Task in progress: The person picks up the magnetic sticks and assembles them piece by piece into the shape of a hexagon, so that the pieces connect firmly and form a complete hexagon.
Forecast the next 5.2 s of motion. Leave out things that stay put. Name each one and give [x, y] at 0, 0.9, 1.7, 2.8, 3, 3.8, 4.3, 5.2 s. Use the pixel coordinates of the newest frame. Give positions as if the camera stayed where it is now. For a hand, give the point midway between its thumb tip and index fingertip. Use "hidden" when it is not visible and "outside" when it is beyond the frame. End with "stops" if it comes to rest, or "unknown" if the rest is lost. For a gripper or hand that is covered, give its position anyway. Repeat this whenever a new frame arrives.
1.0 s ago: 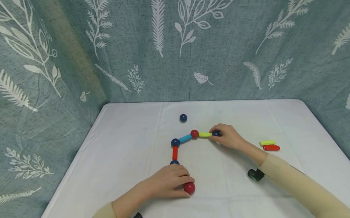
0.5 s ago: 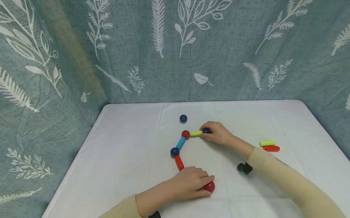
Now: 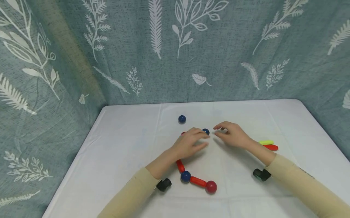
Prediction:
chain of magnetic sticks and balls: [182, 162] [180, 164] [179, 165] [171, 171] stops
yellow magnetic stick: [266, 142] [265, 143] [223, 137] [198, 136] stops
dark blue magnetic ball: [182, 119] [182, 119] [182, 119] [182, 119] [182, 119] [184, 121] [202, 126] [207, 134]
left hand: [202, 142] [198, 132] [197, 132] [186, 136] stops
right hand: [207, 131] [250, 139] [212, 137] [194, 134] [190, 130] [175, 120] [193, 126] [198, 133]

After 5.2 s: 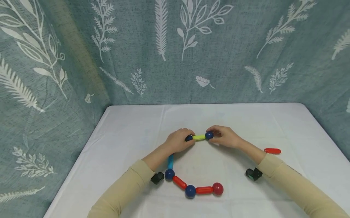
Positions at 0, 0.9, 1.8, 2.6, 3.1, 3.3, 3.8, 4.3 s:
chain of magnetic sticks and balls: [172, 172] [173, 174] [172, 175] [174, 162] [182, 135] [183, 136] [184, 140] [186, 145]
yellow magnetic stick: [199, 137] [201, 135] [201, 135] [203, 138] [224, 134] [222, 136] [219, 142] [219, 142]
dark blue magnetic ball: [209, 136] [210, 136] [209, 136] [213, 136] [233, 139] hidden hidden hidden
red magnetic stick: [272, 151] [273, 150] [220, 141] [221, 144] [231, 150] [227, 152] [220, 160] [221, 159]
left hand: [188, 137] [202, 134] [201, 134] [211, 190] [192, 169] [199, 167] [206, 166] [187, 124]
right hand: [200, 135] [256, 148] [209, 142] [202, 136] [222, 148] [218, 151] [212, 159] [204, 135]

